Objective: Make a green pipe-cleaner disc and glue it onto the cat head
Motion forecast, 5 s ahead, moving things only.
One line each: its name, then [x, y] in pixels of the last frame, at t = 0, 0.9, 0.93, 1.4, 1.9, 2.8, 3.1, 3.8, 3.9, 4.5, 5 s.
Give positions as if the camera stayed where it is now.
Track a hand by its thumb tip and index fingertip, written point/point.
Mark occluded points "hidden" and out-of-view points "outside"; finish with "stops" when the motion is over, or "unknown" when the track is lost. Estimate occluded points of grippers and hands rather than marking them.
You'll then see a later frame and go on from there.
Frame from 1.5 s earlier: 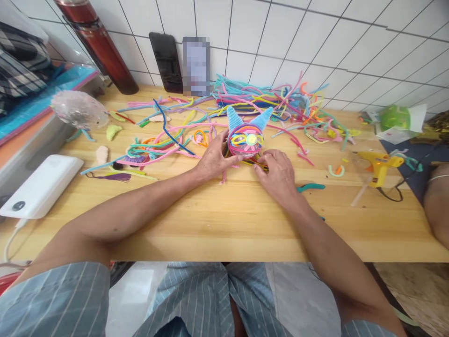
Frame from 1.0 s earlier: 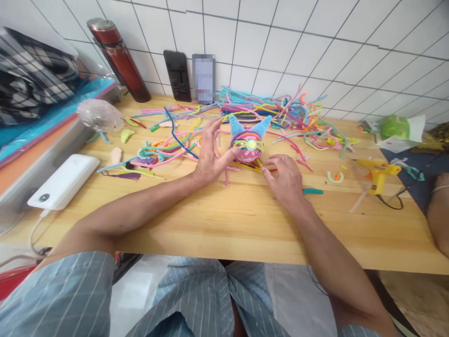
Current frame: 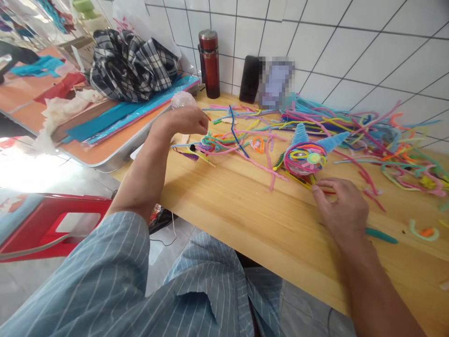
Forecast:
small black pipe-cleaner disc: [192, 148] [236, 126] [246, 135] [273, 151] [271, 143] [309, 183] [303, 186] [302, 187] [301, 188] [297, 187] [302, 188]
left hand: [209, 135]/[202, 133] [215, 126]/[214, 127] [220, 128]/[219, 129] [263, 156]/[265, 160] [268, 147]/[271, 148] [312, 196]/[307, 187] [306, 190]/[299, 195] [305, 191]/[294, 192] [304, 190]/[292, 194] [300, 192]/[297, 190] [304, 183]/[291, 195]
right hand: [315, 185]/[315, 186] [314, 185]/[315, 186] [314, 184]/[314, 186] [310, 186]/[308, 187] [309, 187]/[306, 188] [311, 189]/[309, 178] [301, 191]/[304, 185] [302, 192]/[305, 188] [301, 193]/[303, 188] [298, 193]/[300, 186] [297, 195]/[297, 181]

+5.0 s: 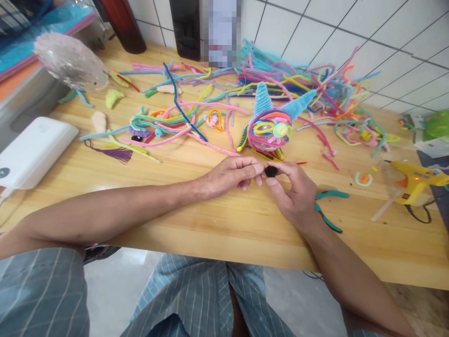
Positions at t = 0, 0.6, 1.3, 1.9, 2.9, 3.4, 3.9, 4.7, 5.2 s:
small black pipe-cleaner disc: [271, 171] [269, 172] [278, 168] [298, 131] [294, 132] [297, 131] [295, 161] [244, 181] [243, 183]
long black pipe cleaner: [137, 139] [137, 139] [137, 139] [137, 139] [137, 139] [137, 139] [137, 139] [139, 135] [149, 126]
left hand: [273, 167]/[260, 180] [274, 176]/[262, 177] [270, 177]/[261, 175] [275, 142]/[263, 100] [283, 144]/[270, 112] [279, 139]/[267, 108] [300, 171]/[302, 155] [135, 143]/[135, 143] [137, 133]/[136, 134]
right hand: [267, 178]/[265, 163] [264, 177]/[266, 166] [276, 171]/[277, 163] [293, 137]/[292, 131] [290, 138]/[289, 128] [292, 136]/[293, 128] [292, 156]/[288, 153] [243, 183]/[239, 180] [244, 184]/[239, 182]

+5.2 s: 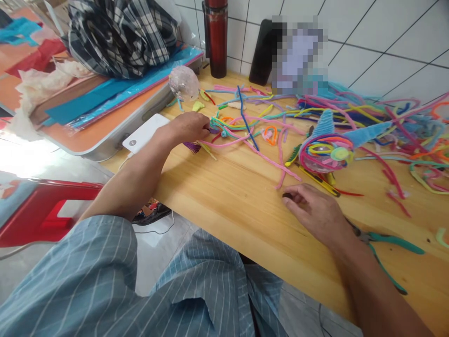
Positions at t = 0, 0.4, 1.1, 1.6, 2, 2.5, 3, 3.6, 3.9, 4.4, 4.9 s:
small black pipe-cleaner disc: [287, 196] [287, 193] [293, 212] stops
long black pipe cleaner: [222, 130] [242, 123] [329, 189] [323, 191] [324, 193] [327, 194] [331, 195] [330, 195] [328, 196] [325, 191] [331, 192]
left hand: [206, 134]/[204, 134] [243, 131]/[239, 130] [329, 215]/[315, 202] [331, 198]/[315, 191] [332, 196]/[319, 191] [331, 198]/[319, 193] [332, 199]/[319, 193] [327, 201]/[316, 193] [330, 200]/[315, 193] [328, 194]/[315, 191] [333, 201]/[319, 194]
right hand: [287, 197]/[281, 194] [286, 194]/[281, 191] [321, 192]/[321, 183] [318, 196]/[316, 190] [322, 196]/[319, 191] [332, 194]/[323, 191] [340, 196]/[334, 193] [338, 200]/[337, 193] [326, 200]/[327, 192] [318, 199]/[328, 191] [322, 196]/[326, 190]

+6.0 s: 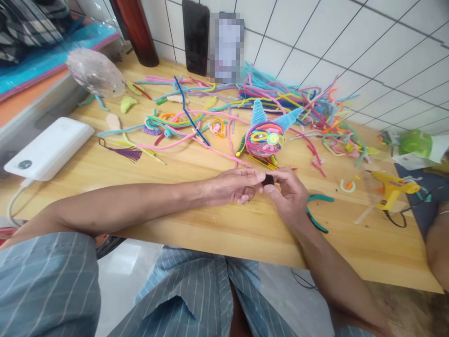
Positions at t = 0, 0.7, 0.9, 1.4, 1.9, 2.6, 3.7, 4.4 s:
long black pipe cleaner: [268, 180] [267, 188] [268, 184] [269, 183] [263, 180] [263, 177] [259, 171] [257, 175]
left hand: [276, 176]/[261, 186] [276, 187]/[262, 193] [274, 180]/[256, 189] [275, 184]/[258, 185] [263, 186]/[256, 179] [262, 176]/[254, 177] [256, 175]/[250, 174] [256, 168]/[247, 170]
right hand: [263, 185]/[262, 176] [258, 192]/[259, 182] [261, 187]/[263, 180] [261, 185]/[257, 175] [259, 185]/[256, 174] [272, 184]/[273, 176] [255, 189]/[254, 185] [263, 184]/[265, 181]

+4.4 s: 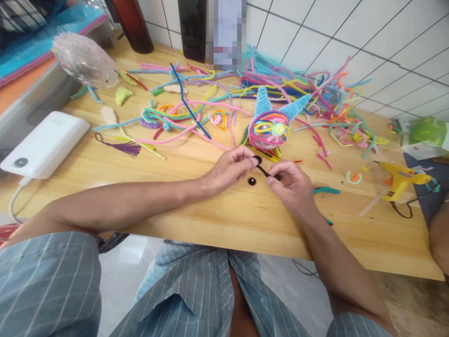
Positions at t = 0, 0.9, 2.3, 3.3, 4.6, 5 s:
long black pipe cleaner: [262, 168] [265, 172] [254, 173] [288, 148] [303, 168] [293, 172]
left hand: [261, 161]/[251, 163] [264, 173]/[256, 174] [250, 165]/[254, 163] [257, 127]/[248, 132] [281, 173]/[271, 180] [276, 181]/[269, 182]
right hand: [267, 177]/[270, 174] [264, 181]/[266, 186] [263, 184]/[266, 192] [275, 182]/[267, 188] [279, 168]/[276, 167] [275, 173]/[274, 171]

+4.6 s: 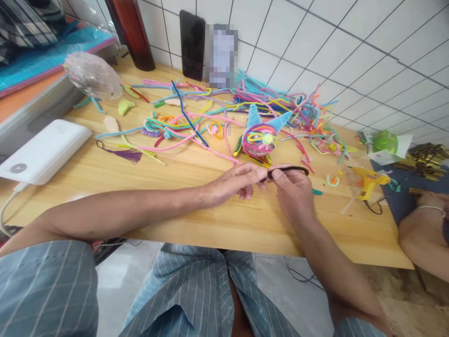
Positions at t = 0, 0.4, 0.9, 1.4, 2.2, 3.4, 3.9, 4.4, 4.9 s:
long black pipe cleaner: [289, 169] [281, 174] [286, 179] [286, 170] [283, 178] [303, 172] [342, 193] [307, 233] [304, 252]
left hand: [272, 174]/[264, 181] [268, 181]/[262, 184] [271, 197]/[261, 183] [268, 201]/[275, 196] [275, 192]/[261, 191] [272, 198]/[267, 204] [280, 196]/[271, 207] [272, 186]/[256, 199] [266, 184]/[255, 193]
right hand: [270, 171]/[268, 171] [267, 175]/[266, 174] [269, 176]/[267, 178] [285, 168]/[283, 168] [268, 176]/[266, 178] [322, 157]/[313, 162] [276, 183]/[269, 188] [279, 209]/[285, 199] [267, 199]/[253, 208]

